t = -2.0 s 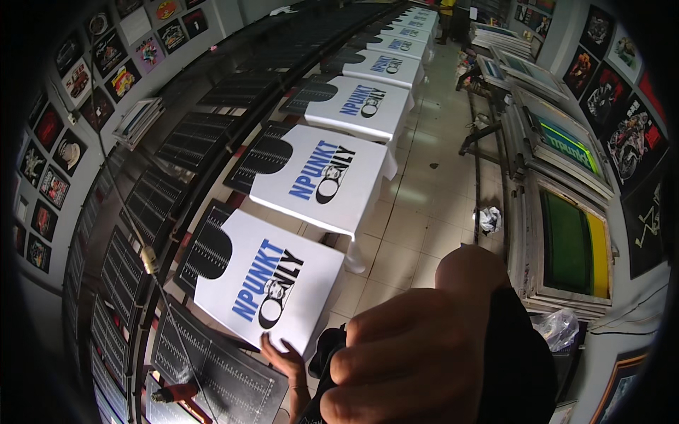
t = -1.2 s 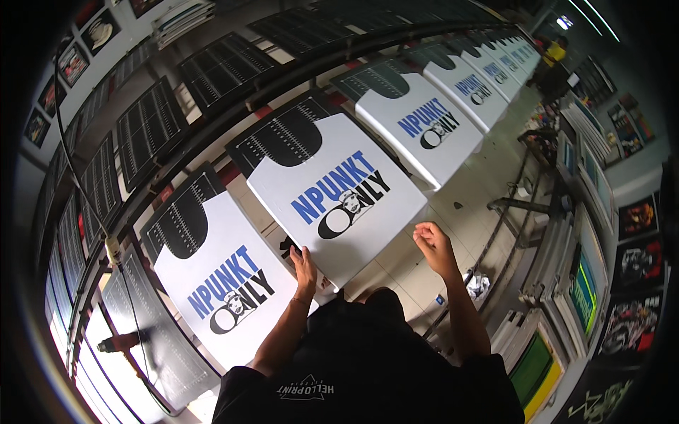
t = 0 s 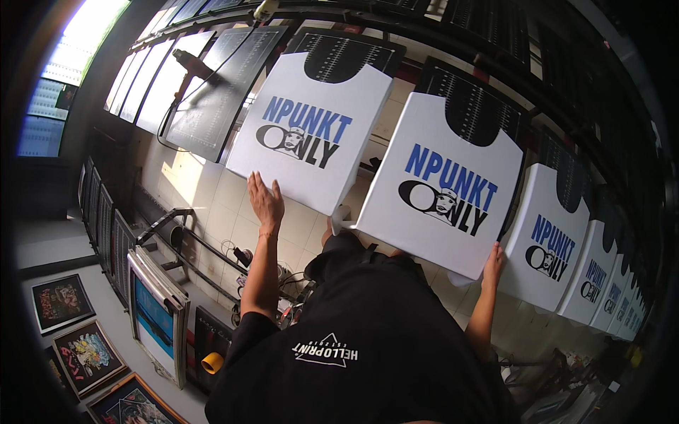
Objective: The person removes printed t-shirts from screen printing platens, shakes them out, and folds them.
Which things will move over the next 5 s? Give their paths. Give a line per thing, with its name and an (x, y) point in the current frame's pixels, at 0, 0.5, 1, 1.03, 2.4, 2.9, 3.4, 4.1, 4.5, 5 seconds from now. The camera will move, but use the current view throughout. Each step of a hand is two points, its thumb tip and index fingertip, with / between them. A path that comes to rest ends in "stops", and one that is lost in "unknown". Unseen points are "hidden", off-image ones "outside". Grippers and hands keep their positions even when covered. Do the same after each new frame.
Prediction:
white t-shirt with blue and black print: (302, 132) (302, 132) (302, 132) (302, 132) (310, 138) (304, 136) (313, 141) (298, 130) (298, 131) (276, 96)
left hand: (274, 182)/(257, 173) (282, 116)/(273, 101) (290, 119)/(287, 100) (292, 122)/(290, 103) (255, 95)/(272, 103) (265, 87)/(281, 98) (239, 174)/(250, 176) (212, 146)/(219, 149) (219, 134)/(218, 144) (206, 52)/(213, 55)
right hand: (497, 243)/(494, 243) (320, 176)/(340, 153) (313, 139)/(337, 119) (315, 138)/(339, 118) (388, 135)/(392, 143) (396, 120)/(399, 127) (358, 194)/(348, 198) (375, 216)/(377, 214) (376, 212)/(376, 213) (445, 90)/(437, 92)

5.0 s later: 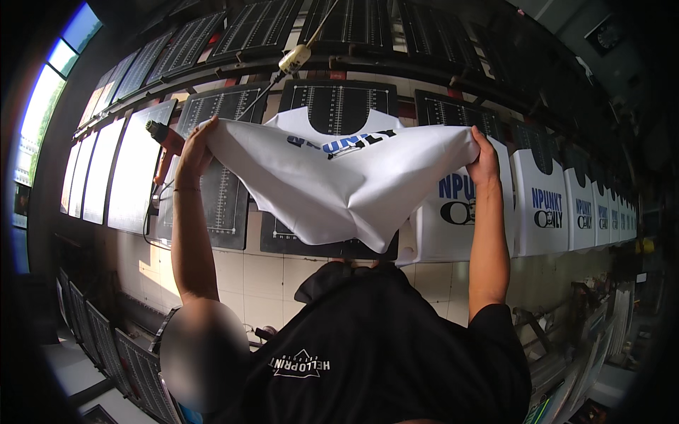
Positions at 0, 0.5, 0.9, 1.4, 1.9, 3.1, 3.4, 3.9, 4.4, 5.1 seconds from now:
white t-shirt with blue and black print: (339, 159) (427, 98) (436, 147) (442, 169) (478, 173) (433, 196) (428, 198) (424, 195) (303, 184) (294, 202)
left hand: (213, 118)/(221, 121) (189, 79)/(203, 78) (283, 58)/(290, 57) (285, 198)/(287, 181) (263, 133)/(274, 139) (305, 186)/(307, 189) (321, 165)/(310, 171) (328, 151)/(322, 146) (206, 165)/(210, 159) (220, 155)/(221, 148)
right hand: (477, 127)/(468, 129) (586, 134)/(571, 126) (552, 123)/(546, 119) (532, 226)/(531, 221) (568, 211)/(565, 212) (497, 257)/(497, 256) (490, 242)/(488, 245) (509, 222)/(501, 211) (449, 190)/(441, 171) (395, 160)/(397, 161)

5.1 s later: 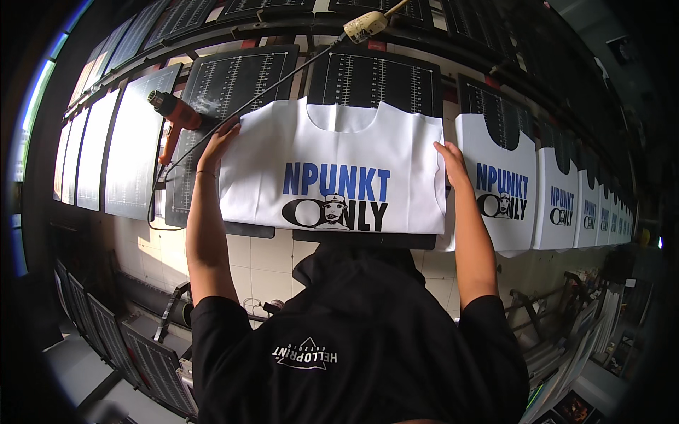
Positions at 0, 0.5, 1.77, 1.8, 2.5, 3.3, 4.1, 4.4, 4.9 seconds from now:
white t-shirt with blue and black print: (336, 189) (333, 190) (335, 187) (334, 187) (335, 186) (335, 154) stops
left hand: (239, 128)/(238, 120) (232, 118)/(238, 117) (249, 122)/(239, 124) (249, 122)/(239, 125) (246, 131)/(233, 128) (487, 233)/(493, 214) (554, 251)/(560, 235) (573, 244)/(577, 230) (570, 191)/(561, 186)
right hand: (436, 144)/(435, 145) (438, 148)/(437, 149) (432, 134)/(441, 130) (431, 133)/(440, 129) (432, 154)/(445, 146) (500, 265)/(501, 262) (553, 276)/(550, 275) (564, 269)/(561, 268) (588, 247)/(586, 246)

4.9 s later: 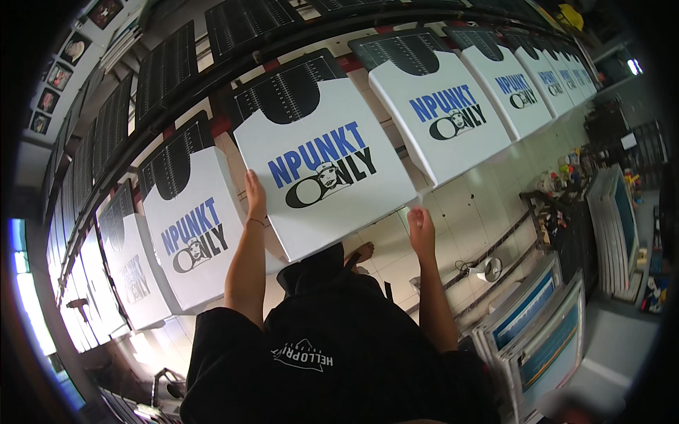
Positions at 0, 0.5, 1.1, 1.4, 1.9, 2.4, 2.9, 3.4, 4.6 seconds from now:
left hand: (250, 175)/(252, 175) (228, 173)/(240, 170) (230, 191)/(239, 192) (250, 228)/(237, 228) (431, 136)/(429, 125) (500, 138)/(499, 135) (538, 129)/(541, 125) (625, 120)/(628, 128) (582, 85)/(580, 84)
right hand: (409, 214)/(414, 209) (404, 142)/(395, 157) (395, 90)/(382, 99) (398, 140)/(397, 133) (476, 176)/(470, 180) (491, 210)/(486, 214) (521, 210)/(517, 212) (546, 182)/(543, 181) (581, 100)/(578, 103)

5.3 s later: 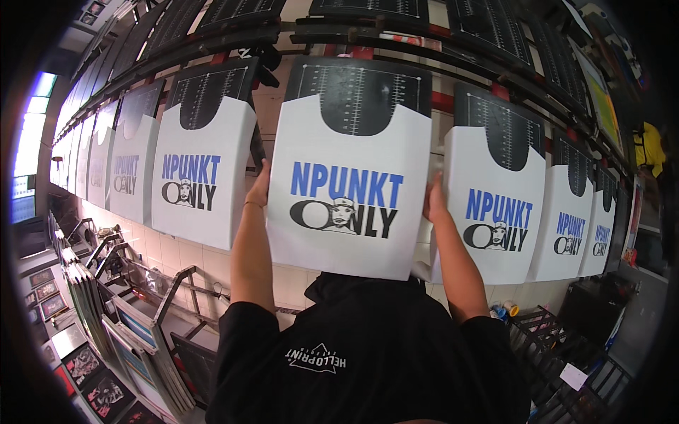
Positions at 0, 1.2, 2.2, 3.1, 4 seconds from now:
left hand: (268, 158)/(286, 165) (272, 171)/(283, 175) (161, 155)/(175, 159) (131, 146)/(146, 142) (106, 164)/(111, 163)
right hand: (439, 172)/(411, 179) (470, 189)/(463, 182) (285, 151)/(266, 156) (288, 160)/(281, 154) (162, 146)/(168, 153)

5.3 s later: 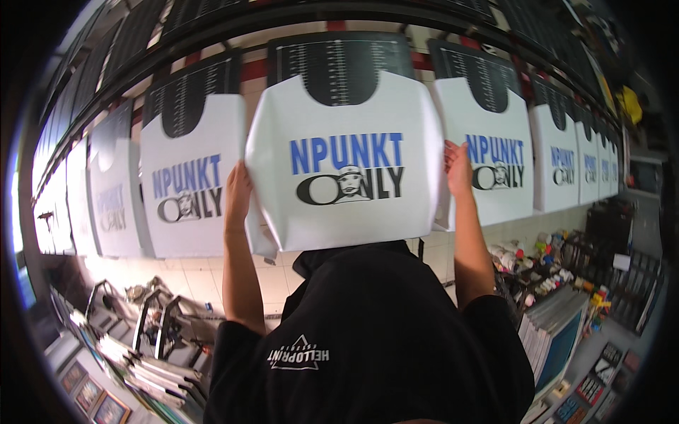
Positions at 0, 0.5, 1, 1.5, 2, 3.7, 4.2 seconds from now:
white t-shirt with blue and black print: (347, 169) (349, 166) (347, 159) (343, 176) (56, 131) (105, 207) (53, 187)
left hand: (239, 163)/(251, 162) (258, 210)/(269, 213) (264, 253)/(278, 249) (253, 266)/(262, 255) unknown
right hand: (464, 145)/(444, 142) (450, 192)/(454, 184) (443, 238)/(440, 233) (457, 229)/(445, 225) unknown

